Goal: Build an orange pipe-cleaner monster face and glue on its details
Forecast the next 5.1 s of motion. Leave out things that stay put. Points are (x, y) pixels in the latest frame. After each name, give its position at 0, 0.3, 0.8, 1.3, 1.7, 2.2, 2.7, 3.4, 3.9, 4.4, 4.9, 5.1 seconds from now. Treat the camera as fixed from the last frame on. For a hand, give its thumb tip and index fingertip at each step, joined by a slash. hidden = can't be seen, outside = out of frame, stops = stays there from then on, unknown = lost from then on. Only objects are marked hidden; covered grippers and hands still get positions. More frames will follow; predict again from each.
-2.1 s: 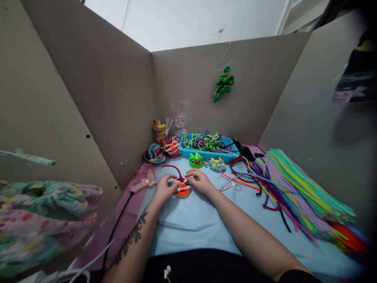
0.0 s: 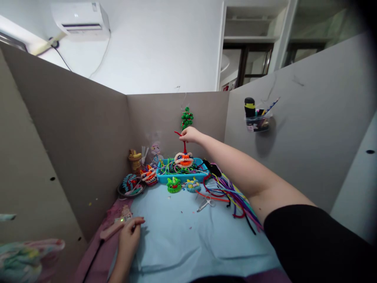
orange pipe-cleaner monster face with red stem: (184, 160) (180, 158) (171, 169) (161, 189) (161, 191) (157, 205) stops
left hand: (140, 224)/(144, 223) (141, 221)/(145, 219) (151, 188)/(159, 184) (142, 192)/(156, 183) (142, 201)/(145, 200) (139, 202)/(135, 197) (155, 214)/(147, 191) (138, 204)/(139, 193) (142, 207)/(146, 198) (145, 207)/(148, 201) (149, 211)/(155, 201) (150, 211)/(155, 203)
right hand: (180, 140)/(181, 141) (177, 140)/(178, 141) (169, 148)/(170, 149) (161, 158)/(162, 159) (156, 167)/(158, 168) (156, 182)/(156, 182) (163, 209)/(161, 191) (160, 220)/(161, 219) (164, 213)/(163, 216) (185, 192)/(181, 189) (181, 198)/(178, 198) (178, 200)/(176, 202)

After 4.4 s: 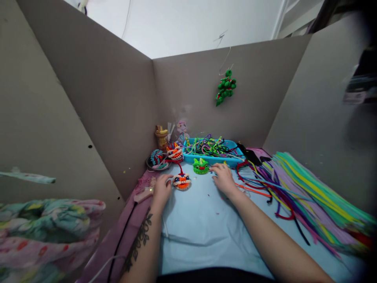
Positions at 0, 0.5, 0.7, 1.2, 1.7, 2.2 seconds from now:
left hand: (171, 182)/(174, 177) (174, 186)/(180, 178) (175, 187)/(180, 180) (172, 185)/(182, 178) (170, 184)/(178, 177) (171, 178)/(173, 174)
right hand: (213, 174)/(209, 170) (208, 179)/(204, 179) (204, 181)/(202, 182) (192, 184)/(186, 177) (191, 188)/(188, 185) (213, 170)/(212, 170)

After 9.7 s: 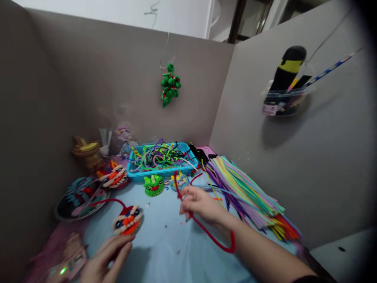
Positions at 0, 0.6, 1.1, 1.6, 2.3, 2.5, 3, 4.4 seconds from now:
long red pipe cleaner: (203, 228) outside (179, 265) (159, 175) (185, 186) (181, 194) (162, 209) (198, 204)
right hand: (183, 203)/(183, 195) (182, 231)/(172, 245) (201, 222)/(194, 220) (178, 202)/(174, 200) (175, 220)/(174, 221) (174, 223)/(172, 223) (173, 224)/(172, 221) (172, 227)/(175, 228)

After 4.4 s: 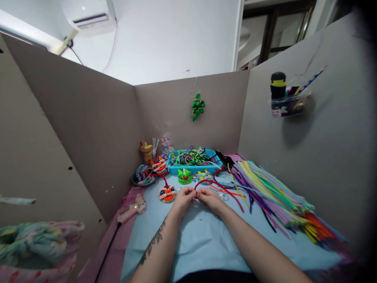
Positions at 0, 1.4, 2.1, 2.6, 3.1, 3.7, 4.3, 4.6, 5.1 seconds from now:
long red pipe cleaner: (217, 184) (207, 166) (204, 163) (208, 174) (186, 179) (181, 175) (202, 178) (210, 174) (205, 179)
right hand: (196, 193)/(199, 199) (196, 194)/(193, 197) (197, 192)/(195, 193) (195, 194)/(197, 196) (194, 191)/(194, 193) (195, 193)/(196, 192) (196, 195)/(199, 197) stops

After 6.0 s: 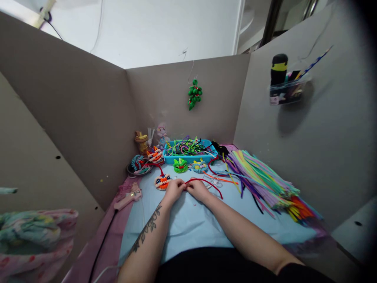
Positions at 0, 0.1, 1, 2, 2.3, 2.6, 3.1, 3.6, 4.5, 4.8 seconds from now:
long red pipe cleaner: (203, 181) (204, 181) (203, 181) (207, 175) (208, 179) (208, 177) (209, 180) (209, 181) (209, 180) (212, 174)
left hand: (185, 186)/(186, 188) (185, 187)/(186, 188) (185, 187)/(185, 188) (187, 182)/(186, 181) (187, 184)/(187, 182) (184, 185)/(186, 182) (187, 193)/(190, 191) (198, 199)/(191, 193) (193, 196)/(192, 193) (187, 184)/(187, 184)
right hand: (188, 188)/(186, 192) (188, 188)/(187, 192) (188, 188)/(187, 192) (188, 181)/(188, 182) (187, 181)/(187, 179) (188, 181)/(188, 182) (188, 184)/(187, 185) (190, 184)/(188, 185) (190, 184)/(188, 185) (189, 179)/(189, 181)

